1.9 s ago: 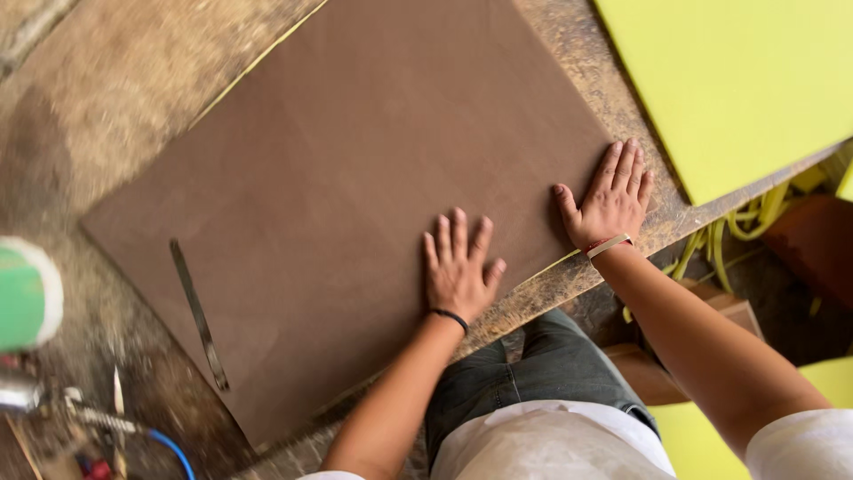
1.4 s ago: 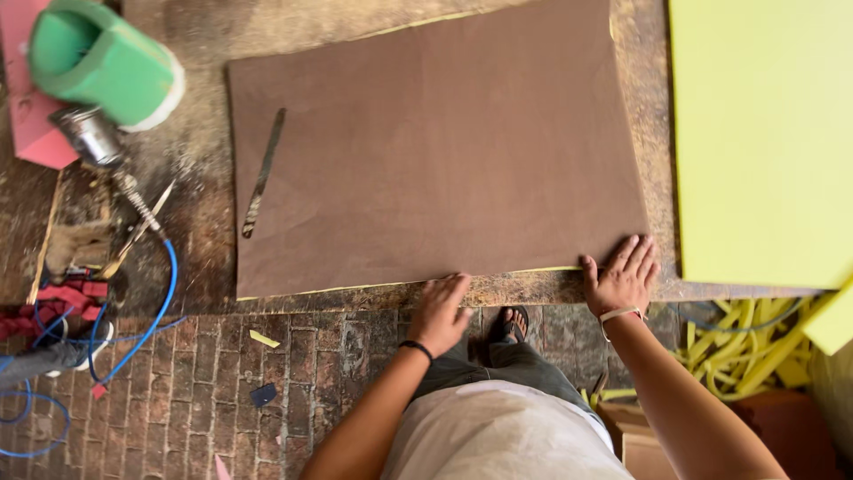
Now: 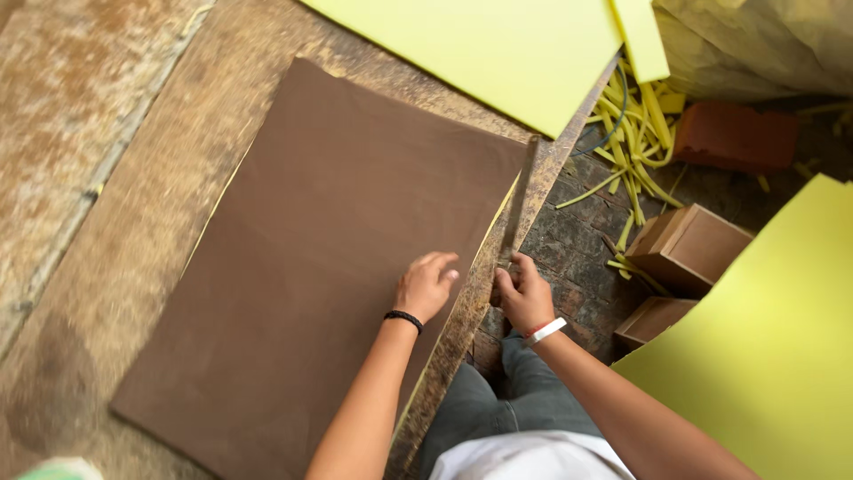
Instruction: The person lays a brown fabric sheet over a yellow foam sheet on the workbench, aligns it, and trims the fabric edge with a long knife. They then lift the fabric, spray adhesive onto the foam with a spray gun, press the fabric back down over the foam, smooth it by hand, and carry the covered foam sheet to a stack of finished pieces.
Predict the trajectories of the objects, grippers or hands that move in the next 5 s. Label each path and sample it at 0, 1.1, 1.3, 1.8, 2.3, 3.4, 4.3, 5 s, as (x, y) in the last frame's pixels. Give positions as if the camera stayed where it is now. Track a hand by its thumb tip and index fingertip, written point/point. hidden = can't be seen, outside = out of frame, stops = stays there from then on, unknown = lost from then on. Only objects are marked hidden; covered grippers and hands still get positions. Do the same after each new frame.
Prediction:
long knife blade: (518, 213) (497, 242) (472, 299) (575, 313) (458, 180) (181, 226) (197, 211) (189, 234)
short thin yellow foam offcut: hidden (511, 219) (511, 219) (633, 276) hidden hidden hidden hidden
left hand: (458, 273)/(457, 256) (516, 207)/(532, 184) (516, 207)/(532, 184) (515, 217)/(524, 187) (430, 311)/(419, 280) (242, 246)/(202, 260) (245, 249)/(205, 262) (245, 253)/(206, 266)
right hand: (495, 273)/(503, 257) (474, 302)/(490, 277) (453, 353)/(473, 322) (531, 376)/(554, 356) (502, 251)/(505, 243) (219, 195)/(218, 203) (242, 169)/(229, 184) (251, 189)/(236, 199)

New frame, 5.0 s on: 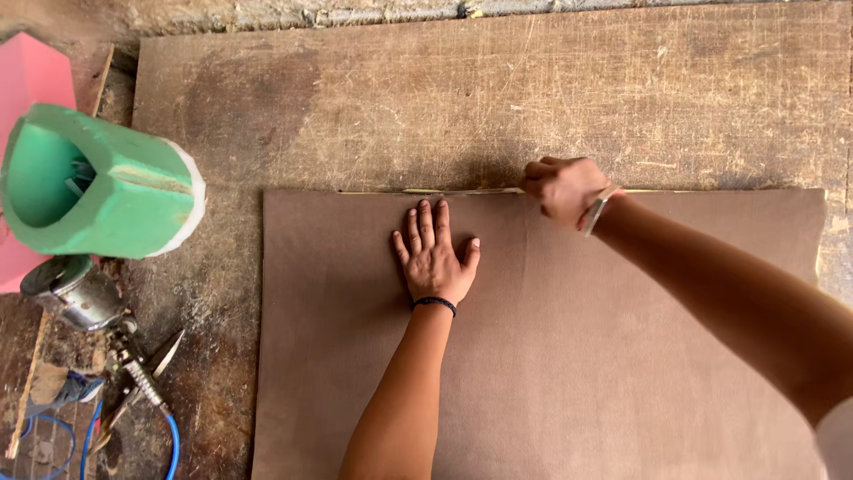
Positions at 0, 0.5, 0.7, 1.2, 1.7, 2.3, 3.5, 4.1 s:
long knife blade: (473, 191) (581, 192) (608, 193) (696, 191) (648, 128) (536, 130) outside outside
long thin yellow foam offcut: (507, 191) (507, 191) (507, 191) (507, 191) (507, 191) (675, 94) outside hidden
left hand: (475, 240)/(438, 202) (473, 244)/(437, 204) (470, 245)/(435, 205) (465, 246)/(431, 205) (468, 244)/(433, 204) (473, 244)/(439, 203) outside outside
right hand: (556, 200)/(531, 182) (662, 202)/(628, 182) (701, 199)/(668, 185) (778, 192)/(756, 186) (736, 169)/(723, 166) (596, 169)/(600, 158) outside outside

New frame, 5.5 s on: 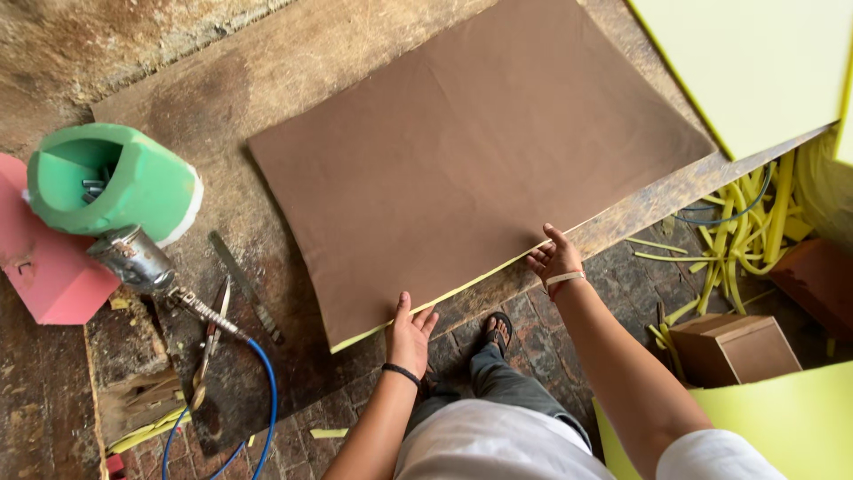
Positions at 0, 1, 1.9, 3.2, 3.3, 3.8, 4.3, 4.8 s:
brown fabric-covered foam sheet: (467, 167) outside outside outside outside outside outside hidden
left hand: (404, 298)/(410, 297) (480, 389)/(494, 367) outside outside outside outside outside outside
right hand: (546, 222)/(538, 228) outside outside outside outside outside outside outside

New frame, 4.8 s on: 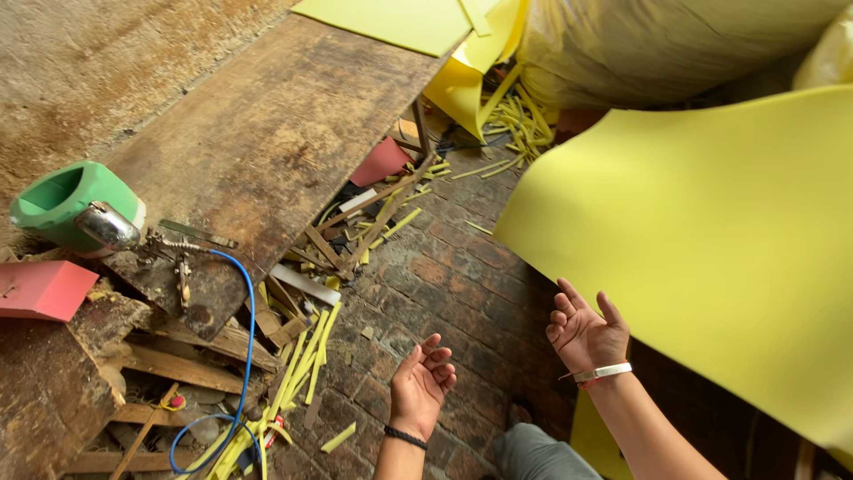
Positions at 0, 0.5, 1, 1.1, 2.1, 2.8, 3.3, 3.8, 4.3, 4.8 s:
medium yellow foam sheet: (393, 19) (393, 19) (393, 19) (393, 19) outside (451, 70) stops
wide yellow foam strip: (475, 16) (475, 16) (475, 16) (475, 16) outside outside outside (331, 27) (265, 170) (141, 120)
left hand: (416, 347)/(436, 339) (350, 217)/(365, 207) (374, 148)/(381, 144) (386, 130)/(393, 128) outside (456, 13)/(458, 20) (404, 53)/(399, 60) (387, 167)/(385, 169) (374, 298)/(374, 305) (254, 302)/(255, 302)
right hand: (600, 292)/(560, 279) (515, 165)/(493, 164) (478, 105)/(474, 109) (481, 93)/(478, 97) (500, 5)/(501, 5) (499, 5)/(499, 2) (396, 38)/(390, 38) (332, 115)/(326, 119) (279, 220)/(278, 229) (240, 220)/(238, 225)

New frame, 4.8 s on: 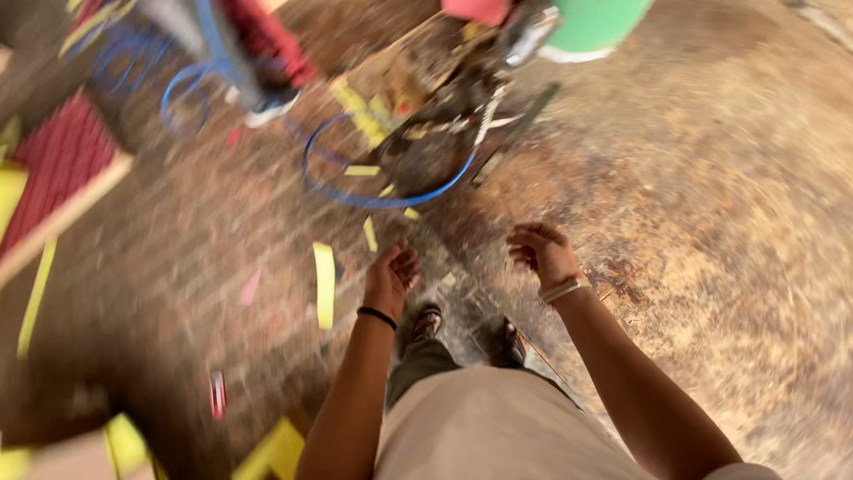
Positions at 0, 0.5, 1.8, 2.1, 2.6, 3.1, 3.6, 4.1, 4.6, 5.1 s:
left hand: (394, 248)/(406, 244) (502, 254)/(513, 259) outside outside outside outside outside outside outside outside
right hand: (520, 233)/(517, 229) (560, 358)/(558, 352) outside outside outside outside outside outside outside outside

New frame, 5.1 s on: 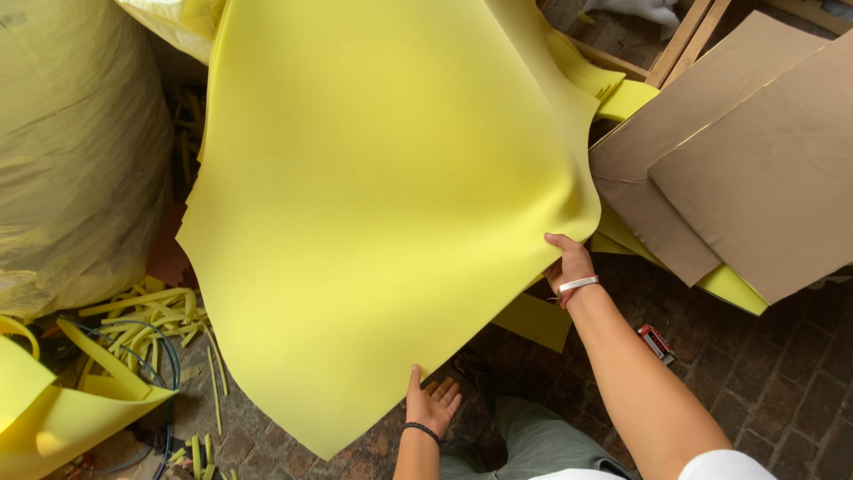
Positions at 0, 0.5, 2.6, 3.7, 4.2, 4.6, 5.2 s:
large yellow foam sheet: (386, 180) (372, 128) hidden outside outside outside outside
left hand: (411, 371)/(429, 377) (227, 335)/(222, 327) unknown
right hand: (548, 233)/(545, 231) (638, 161)/(608, 148) unknown

